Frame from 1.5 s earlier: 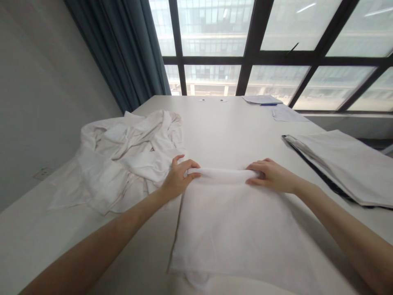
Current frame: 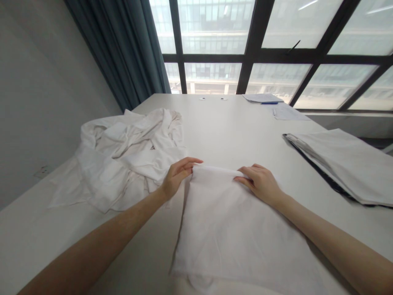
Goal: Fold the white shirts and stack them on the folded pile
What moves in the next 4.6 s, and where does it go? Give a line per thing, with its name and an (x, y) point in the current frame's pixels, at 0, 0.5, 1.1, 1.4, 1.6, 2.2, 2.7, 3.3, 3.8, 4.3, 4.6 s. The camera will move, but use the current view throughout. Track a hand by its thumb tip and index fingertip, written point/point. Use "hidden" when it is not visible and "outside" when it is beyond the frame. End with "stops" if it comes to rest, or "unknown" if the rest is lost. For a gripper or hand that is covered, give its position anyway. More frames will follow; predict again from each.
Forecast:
folded white shirt: (236, 223) (237, 223) (236, 223) (236, 224) (236, 223) (237, 228) (237, 229) (237, 233) (236, 234) (233, 228) (231, 224)
left hand: (194, 170)/(201, 163) (196, 168)/(197, 173) (200, 169)/(201, 174) (200, 168)/(198, 176) (200, 168)/(198, 175) (204, 176)/(205, 175) (203, 174)/(204, 176) (217, 189)/(212, 179) (216, 186)/(211, 183) (208, 176)/(195, 178) (204, 173)/(195, 175)
right hand: (235, 179)/(239, 179) (235, 179)/(241, 180) (234, 180)/(238, 179) (234, 180)/(238, 180) (234, 180)/(238, 180) (233, 184)/(238, 182) (233, 185)/(237, 182) (231, 188)/(235, 185) (231, 184)/(237, 183) (242, 174)/(254, 179) (246, 171)/(254, 177)

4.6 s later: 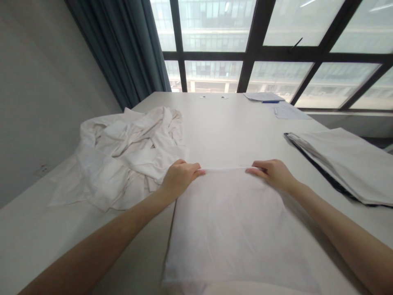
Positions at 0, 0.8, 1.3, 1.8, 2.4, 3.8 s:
folded white shirt: (232, 223) (227, 213) (227, 186) stops
left hand: (205, 172)/(196, 174) (215, 191)/(218, 171) (216, 170)/(217, 154) (221, 184)/(218, 167) (220, 205)/(224, 183) (219, 206)/(228, 188)
right hand: (247, 170)/(255, 176) (231, 181)/(223, 167) (233, 170)/(225, 162) (238, 198)/(230, 178) (246, 190)/(235, 180) (247, 190)/(236, 181)

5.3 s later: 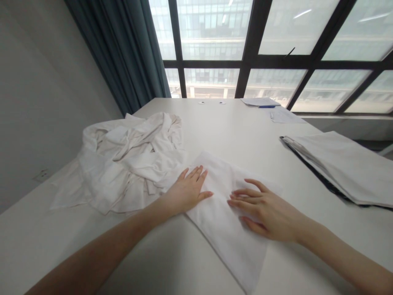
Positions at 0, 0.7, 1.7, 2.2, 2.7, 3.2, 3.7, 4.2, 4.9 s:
left hand: (213, 193)/(208, 174) (214, 182)/(220, 172) (195, 185)/(206, 178) (188, 196)/(210, 193) (198, 217)/(211, 190) (190, 194)/(210, 189) (194, 186)/(207, 186) (196, 188)/(207, 181) (199, 202)/(208, 179)
right hand: (243, 217)/(225, 205) (241, 195)/(231, 180) (254, 240)/(248, 244) (258, 194)/(258, 194) (260, 188)/(259, 187) (256, 197)/(247, 183) (251, 204)/(243, 183) (260, 196)/(247, 180) (244, 234)/(224, 222)

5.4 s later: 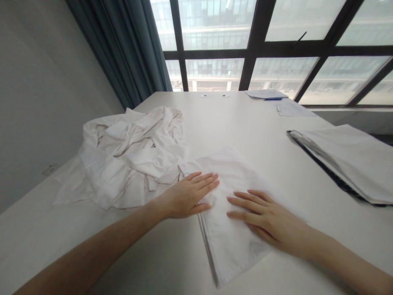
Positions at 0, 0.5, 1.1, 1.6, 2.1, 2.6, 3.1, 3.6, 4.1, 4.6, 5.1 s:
left hand: (210, 206)/(220, 184) (211, 215)/(226, 198) (211, 221)/(228, 208) (211, 223)/(228, 215) (211, 227)/(228, 218) (212, 218)/(225, 217) (199, 180)/(206, 168) (198, 179)/(206, 168) (203, 196)/(206, 168) (212, 202)/(212, 176) (216, 214)/(216, 179)
right hand: (248, 225)/(227, 217) (253, 202)/(238, 190) (258, 191)/(247, 177) (253, 192)/(233, 181) (226, 170)/(220, 157) (220, 158)/(217, 148) (220, 163)/(215, 160) (219, 226)/(200, 210) (237, 286)/(206, 259) (241, 194)/(231, 180) (262, 192)/(252, 174)

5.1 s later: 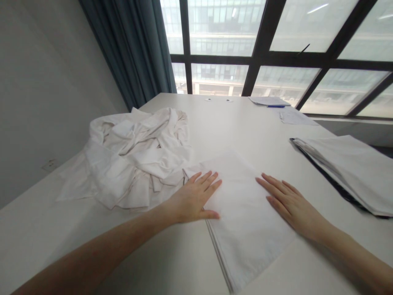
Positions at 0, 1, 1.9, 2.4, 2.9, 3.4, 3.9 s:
folded white shirt: (241, 208) (241, 215) (245, 221) (243, 221) (240, 210) stops
left hand: (221, 219)/(221, 183) (210, 190)/(221, 183) (197, 169)/(201, 163) (211, 192)/(219, 179) (208, 180)/(217, 172) (209, 183)/(216, 173) (210, 184)/(216, 173)
right hand: (267, 198)/(257, 180) (269, 210)/(255, 198) (282, 206)/(277, 210) (270, 211)/(259, 200) (258, 202)/(244, 193) (225, 232)/(205, 215) (232, 281)/(214, 252)

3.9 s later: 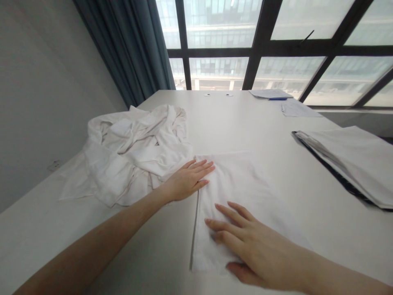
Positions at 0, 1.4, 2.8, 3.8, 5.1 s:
folded white shirt: (238, 205) (238, 205) (238, 205) (238, 205) (247, 205)
left hand: (209, 180)/(215, 169) (208, 186)/(216, 172) (227, 256)/(242, 216) (216, 192)/(220, 175) (211, 184)/(217, 179)
right hand: (230, 275)/(213, 247) (227, 265)/(206, 247) (243, 187)/(233, 172) (242, 165)/(235, 157) (274, 192)/(267, 170)

